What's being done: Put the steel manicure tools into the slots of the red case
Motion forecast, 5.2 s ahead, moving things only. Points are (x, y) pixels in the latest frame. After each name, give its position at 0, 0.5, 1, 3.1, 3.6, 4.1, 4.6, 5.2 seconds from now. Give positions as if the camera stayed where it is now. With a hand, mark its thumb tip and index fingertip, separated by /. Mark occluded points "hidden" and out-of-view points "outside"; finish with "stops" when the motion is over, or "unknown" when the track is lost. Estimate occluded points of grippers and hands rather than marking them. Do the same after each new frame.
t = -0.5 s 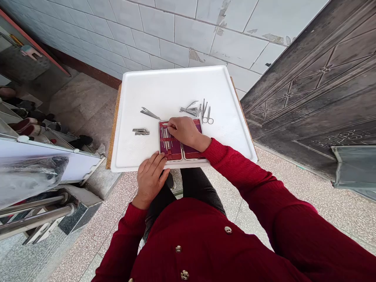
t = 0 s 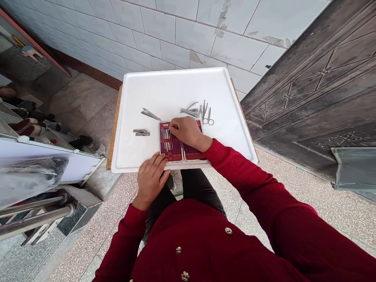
thin steel manicure pick: (152, 114) (152, 114) (152, 114) (150, 113) (149, 113) (169, 123) (172, 128) (172, 134)
right hand: (172, 126)/(171, 131) (173, 125)/(172, 129) (168, 122)/(166, 126) (151, 115)/(149, 114) (149, 118)/(148, 116) (168, 126)/(164, 113) (171, 127)/(167, 120) (175, 125)/(170, 127)

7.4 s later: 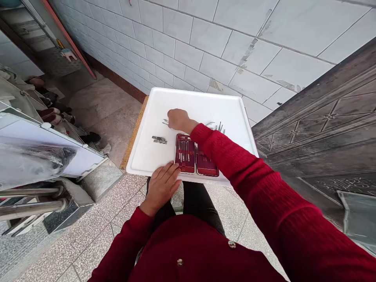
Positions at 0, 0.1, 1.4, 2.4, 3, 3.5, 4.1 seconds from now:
slender steel manicure stick: (168, 123) (168, 123) (191, 141) (190, 149) stops

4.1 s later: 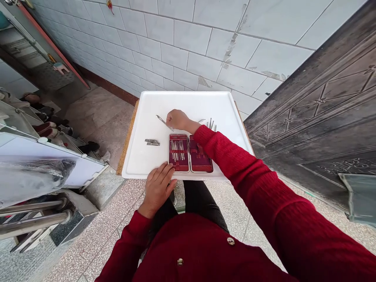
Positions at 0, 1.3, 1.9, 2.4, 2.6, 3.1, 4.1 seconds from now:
long steel cuticle pusher: (164, 122) (184, 132) (185, 135) (185, 138) (185, 138) (185, 138) (186, 145)
right hand: (169, 126)/(168, 127) (184, 138)/(180, 123) (184, 136)/(179, 126) (185, 132)/(181, 126) (184, 132)/(183, 128) (185, 131)/(183, 128) (189, 133)/(184, 135)

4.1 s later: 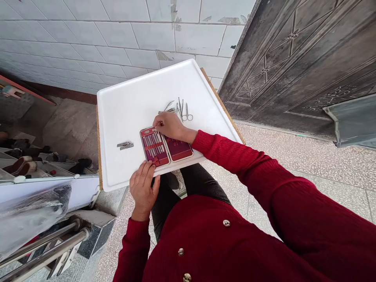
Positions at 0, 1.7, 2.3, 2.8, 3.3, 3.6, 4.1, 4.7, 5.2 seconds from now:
steel nail clipper: (126, 147) (126, 147) (128, 149) (129, 150) (130, 150) (146, 151) (164, 159) (162, 164) (160, 166)
right hand: (159, 125)/(154, 129) (128, 144)/(129, 147) unknown

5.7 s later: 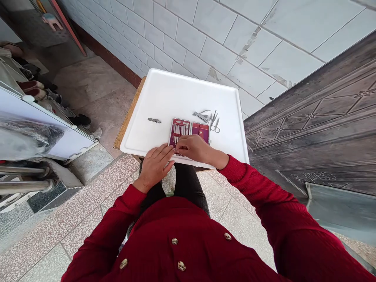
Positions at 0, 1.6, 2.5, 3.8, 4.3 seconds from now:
slanted steel nail clipper: (154, 121) (157, 122) (181, 146) stops
right hand: (176, 149)/(176, 153) (161, 125)/(159, 122) (188, 148)/(184, 149) (176, 142)/(178, 144) (177, 140)/(180, 142)

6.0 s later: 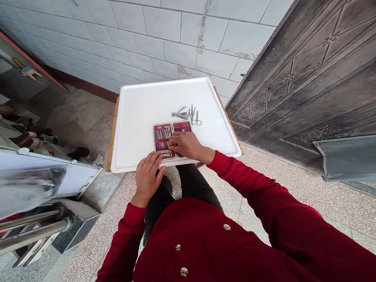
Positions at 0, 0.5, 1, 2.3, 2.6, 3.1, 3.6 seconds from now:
left hand: (163, 166)/(164, 155) (163, 166)/(164, 155) (163, 166)/(163, 155) (163, 122)/(164, 122) (174, 118)/(170, 124) (171, 121)/(171, 125) (170, 121)/(170, 126)
right hand: (170, 146)/(172, 148) (174, 148)/(176, 150) (170, 153)/(167, 151) (194, 104)/(191, 106) (196, 107)/(193, 108) stops

